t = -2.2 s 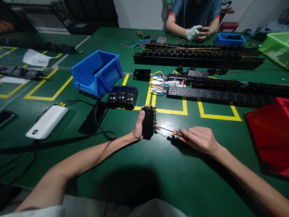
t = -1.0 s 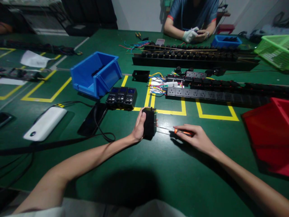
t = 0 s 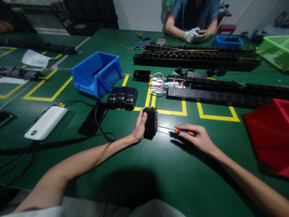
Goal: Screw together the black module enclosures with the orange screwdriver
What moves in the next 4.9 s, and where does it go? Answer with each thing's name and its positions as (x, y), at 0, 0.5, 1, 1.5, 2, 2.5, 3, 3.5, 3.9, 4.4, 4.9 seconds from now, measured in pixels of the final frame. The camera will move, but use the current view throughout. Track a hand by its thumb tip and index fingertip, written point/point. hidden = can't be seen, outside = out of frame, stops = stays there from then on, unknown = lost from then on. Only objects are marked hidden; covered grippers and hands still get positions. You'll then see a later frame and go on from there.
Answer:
orange and black screwdriver: (177, 131) (178, 130) (177, 128) (175, 137) (175, 135) (177, 129) (176, 129) (177, 130) (177, 130) (180, 128) (182, 128)
black module enclosure: (150, 123) (151, 123) (151, 123) (156, 128) (159, 127) (154, 121) (147, 116) (149, 118) (149, 118) (152, 120) (151, 120)
left hand: (145, 112)/(150, 110) (146, 115)/(151, 111) (146, 112)/(151, 109) (149, 120)/(157, 116) (166, 140)/(164, 120) (163, 130)/(160, 119) (159, 124)/(149, 110) (159, 127)/(151, 110) (158, 127)/(151, 110) (159, 130)/(153, 113) (159, 129)/(151, 113)
right hand: (181, 131)/(174, 128) (181, 131)/(177, 135) (184, 131)/(178, 128) (163, 141)/(164, 132) (164, 141)/(167, 136) (175, 133)/(173, 128) (176, 133)/(175, 129) (176, 133)/(175, 131) (176, 133)/(175, 131) (182, 132)/(178, 130) (193, 118)/(185, 122)

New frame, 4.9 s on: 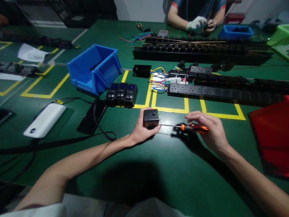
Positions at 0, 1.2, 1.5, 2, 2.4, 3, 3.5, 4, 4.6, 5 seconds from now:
orange and black screwdriver: (184, 127) (184, 120) (183, 121) (183, 119) (184, 118) (185, 115) (183, 114) (192, 108) (196, 110) (188, 112)
black module enclosure: (151, 118) (149, 117) (149, 117) (149, 116) (150, 116) (149, 116) (148, 114) (150, 101) (154, 97) (152, 103)
left hand: (160, 128)/(152, 111) (159, 126)/(150, 110) (160, 125)/(149, 110) (160, 125)/(150, 109) (160, 126)/(150, 110) (161, 126)/(149, 109) (161, 124)/(149, 107) (154, 110)/(152, 90) (159, 103)/(155, 92) (155, 118)/(156, 94)
right hand: (197, 117)/(188, 121) (189, 123)/(191, 121) (193, 117)/(188, 120) (191, 122)/(190, 119) (191, 120)/(190, 115) (190, 116)/(190, 113) (189, 115)/(189, 113) (194, 110)/(196, 108) (194, 111)/(196, 110) (190, 114)/(191, 113)

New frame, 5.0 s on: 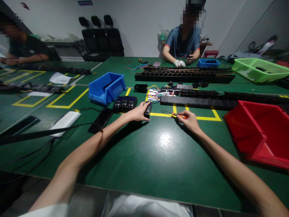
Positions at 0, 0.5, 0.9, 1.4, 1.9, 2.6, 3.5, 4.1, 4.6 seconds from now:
orange and black screwdriver: (176, 116) (175, 117) (169, 120) (169, 123) stops
black module enclosure: (148, 110) (149, 111) (154, 112) hidden hidden (149, 113) (149, 110) stops
left hand: (150, 120)/(151, 103) (151, 120)/(154, 100) (162, 106)/(162, 104) (159, 107)/(162, 105) (159, 103)/(160, 102) (151, 111)/(152, 112) (143, 113)/(145, 110) stops
right hand: (177, 117)/(178, 116) (177, 117)/(178, 117) (173, 123)/(173, 122) (173, 109)/(174, 105) (164, 108)/(164, 104) unknown

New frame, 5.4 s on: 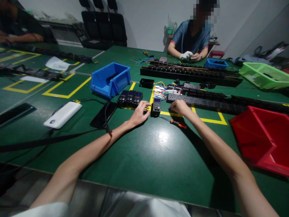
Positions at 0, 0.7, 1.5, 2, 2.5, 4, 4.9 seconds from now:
black module enclosure: (156, 108) (156, 108) (157, 109) (156, 108) (152, 103) (143, 100) (156, 102)
black module with blue display: (137, 99) (137, 99) (137, 99) (137, 99) (137, 99) (137, 100) (146, 108)
black module with blue display: (130, 99) (130, 99) (130, 99) (130, 99) (130, 99) (130, 99) (137, 93)
black module with blue display: (122, 98) (122, 98) (122, 98) (122, 98) (122, 98) (124, 97) (131, 94)
left hand: (149, 112)/(152, 107) (149, 112)/(152, 107) (153, 116)/(156, 105) (158, 116)/(162, 108) (152, 111)/(156, 104) (125, 107)/(133, 90) (157, 110)/(164, 92)
right hand: (170, 110)/(170, 107) (178, 111)/(179, 108) (203, 113)/(201, 113) (207, 111)/(205, 111) (205, 112)/(204, 111) stops

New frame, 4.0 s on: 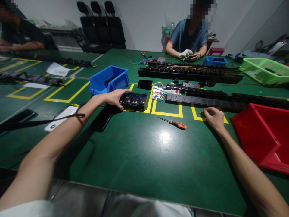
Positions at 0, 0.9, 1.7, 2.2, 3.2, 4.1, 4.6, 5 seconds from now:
black module enclosure: (142, 102) (154, 103) (148, 103) (156, 118) (166, 132) (161, 134) stops
black module with blue display: (135, 101) (144, 110) (139, 109) (140, 101) stops
black module with blue display: (128, 101) (135, 95) (132, 95) (132, 100) stops
black module with blue display: (123, 99) (128, 96) (126, 95) (125, 99) stops
left hand: (124, 109)/(131, 92) (155, 111)/(162, 93) (148, 111)/(154, 94) (156, 125)/(164, 107) (164, 154)/(162, 119) (162, 134)/(161, 123) (162, 137)/(161, 124) (163, 138)/(162, 126)
right hand: (204, 111)/(203, 111) (204, 111)/(203, 111) (204, 111)/(203, 111) (204, 111)/(202, 111) (166, 132)/(165, 125) (167, 136)/(167, 128) (168, 138)/(169, 129) (167, 139)/(168, 130)

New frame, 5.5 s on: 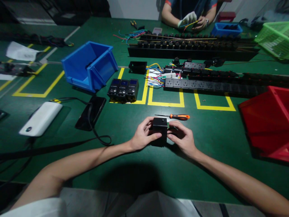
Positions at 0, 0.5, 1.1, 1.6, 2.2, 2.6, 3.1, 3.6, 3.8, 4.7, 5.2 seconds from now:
orange and black screwdriver: (175, 117) (175, 117) (175, 117) (175, 117) (183, 121) (179, 129) stops
black module enclosure: (159, 131) (158, 130) (159, 131) (156, 133) (148, 122) (147, 119) stops
left hand: (161, 135)/(158, 120) (161, 133)/(158, 119) (162, 135)/(158, 119) (159, 128)/(159, 119) (155, 121)/(152, 109) (156, 126)/(148, 108) stops
right hand: (168, 135)/(168, 126) (166, 134)/(167, 125) (168, 135)/(168, 135) (169, 134)/(168, 133) (183, 125)/(184, 122) (180, 130)/(180, 130) (178, 131)/(179, 131) (179, 133)/(180, 131) (183, 130)/(180, 128) stops

